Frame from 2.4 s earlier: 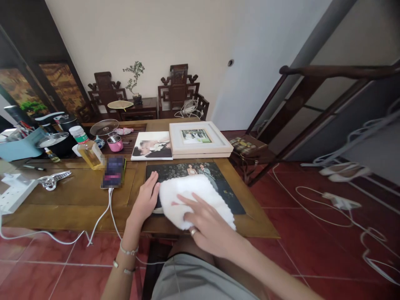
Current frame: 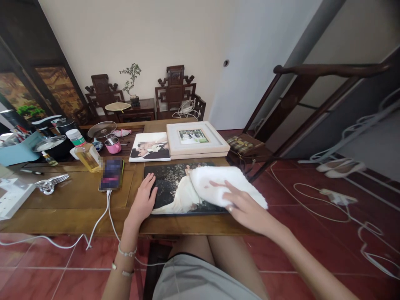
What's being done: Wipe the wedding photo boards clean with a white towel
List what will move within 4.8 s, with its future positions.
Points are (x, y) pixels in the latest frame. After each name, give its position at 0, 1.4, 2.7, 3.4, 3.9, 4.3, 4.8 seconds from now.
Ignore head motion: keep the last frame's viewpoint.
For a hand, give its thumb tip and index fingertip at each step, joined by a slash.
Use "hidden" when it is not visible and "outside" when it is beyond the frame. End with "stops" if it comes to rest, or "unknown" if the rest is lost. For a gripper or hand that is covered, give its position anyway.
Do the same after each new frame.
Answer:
white fluffy towel: (224, 185) (217, 195) (188, 167) (196, 192) (187, 177) (192, 198) (182, 170)
right hand: (230, 209)/(223, 211) (225, 222)/(216, 227) (188, 179)/(182, 182) (198, 217)/(188, 219) (182, 193)/(175, 193) (194, 225)/(183, 227) (177, 185)/(171, 185)

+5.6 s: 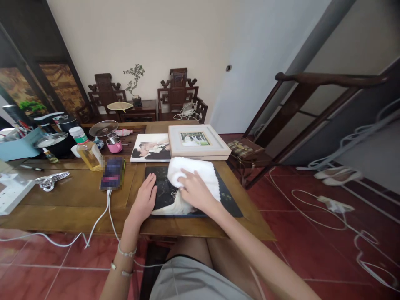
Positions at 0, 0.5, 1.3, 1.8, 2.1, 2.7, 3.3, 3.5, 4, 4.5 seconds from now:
white fluffy towel: (193, 175) (192, 201) (177, 168) (223, 186) (227, 205) (216, 175) (221, 182) (213, 166) (231, 206) (208, 166)
right hand: (184, 189)/(177, 188) (196, 229)/(186, 232) (174, 178)/(170, 181) (226, 207)/(223, 211) (236, 234)/(228, 238) (219, 192)/(218, 195) (227, 199)/(228, 203) (215, 179)/(218, 181) (240, 234)/(230, 236) (209, 178)/(208, 182)

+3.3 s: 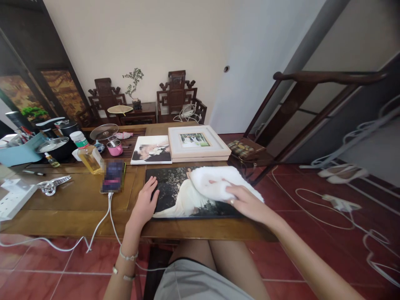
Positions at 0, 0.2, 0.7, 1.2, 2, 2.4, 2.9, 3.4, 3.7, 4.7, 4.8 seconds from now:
white fluffy towel: (222, 183) (214, 167) (233, 208) (209, 167) (211, 184) (205, 178) (208, 196) (196, 183) (204, 215) (193, 213) (193, 202)
right hand: (229, 200)/(230, 204) (216, 180)/(219, 183) (243, 235)/(233, 238) (210, 180)/(209, 184) (213, 201)/(210, 205) (204, 193)/(198, 197) (210, 221)/(203, 225) (193, 201)/(186, 202) (208, 248)/(196, 251) (197, 248)/(184, 249) (193, 233)/(181, 233)

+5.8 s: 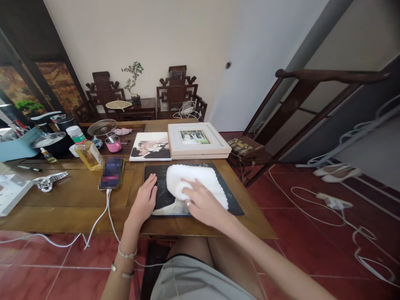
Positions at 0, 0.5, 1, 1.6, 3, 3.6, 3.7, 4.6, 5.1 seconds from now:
white fluffy towel: (194, 183) (162, 165) (214, 165) (234, 207) (223, 186) (223, 188) (229, 198) (206, 184) (197, 180)
right hand: (188, 201)/(181, 201) (158, 173)/(155, 177) (213, 175)/(216, 180) (250, 233)/(238, 230) (233, 199)/(232, 201) (231, 206)/(228, 209) (237, 220)/(231, 222) (210, 206)/(206, 211) (198, 194)/(194, 199)

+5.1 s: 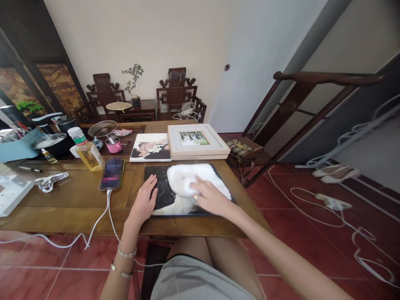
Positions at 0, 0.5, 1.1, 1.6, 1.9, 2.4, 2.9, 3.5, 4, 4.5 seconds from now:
white fluffy towel: (196, 181) (196, 187) (184, 171) (195, 205) (193, 203) (178, 167) (196, 214) (175, 189) (194, 185) (161, 166)
left hand: (158, 188)/(161, 179) (158, 188)/(161, 179) (158, 188)/(161, 179) (157, 188)/(160, 179) (157, 188)/(160, 179) (158, 188)/(160, 179) (157, 188)/(160, 179) (148, 180)/(153, 171) (159, 188)/(161, 177) (159, 188)/(162, 179)
right hand: (197, 195)/(194, 200) (197, 206)/(190, 211) (180, 181)/(177, 185) (192, 231)/(183, 234) (190, 225)/(182, 229) (171, 177)/(166, 179) (197, 248)/(185, 250) (166, 214)/(158, 212) (190, 201)/(184, 204) (157, 172)/(153, 176)

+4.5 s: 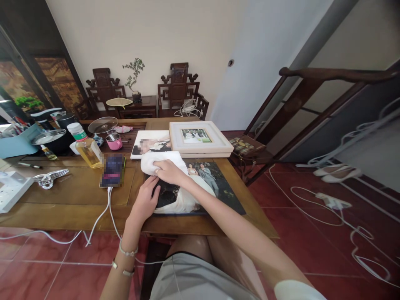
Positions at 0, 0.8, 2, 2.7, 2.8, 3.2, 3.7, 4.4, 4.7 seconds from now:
white fluffy towel: (162, 163) (227, 180) (237, 204) (209, 165) (213, 172) (226, 205) (199, 163) (200, 182) (194, 165)
right hand: (159, 169)/(155, 174) (226, 195)/(226, 202) (243, 228)/(244, 234) (209, 174)/(215, 176) (214, 185)/(220, 188) (231, 230)/(230, 236) (197, 172)/(201, 175) (202, 198)/(201, 204) (190, 173)/(192, 179)

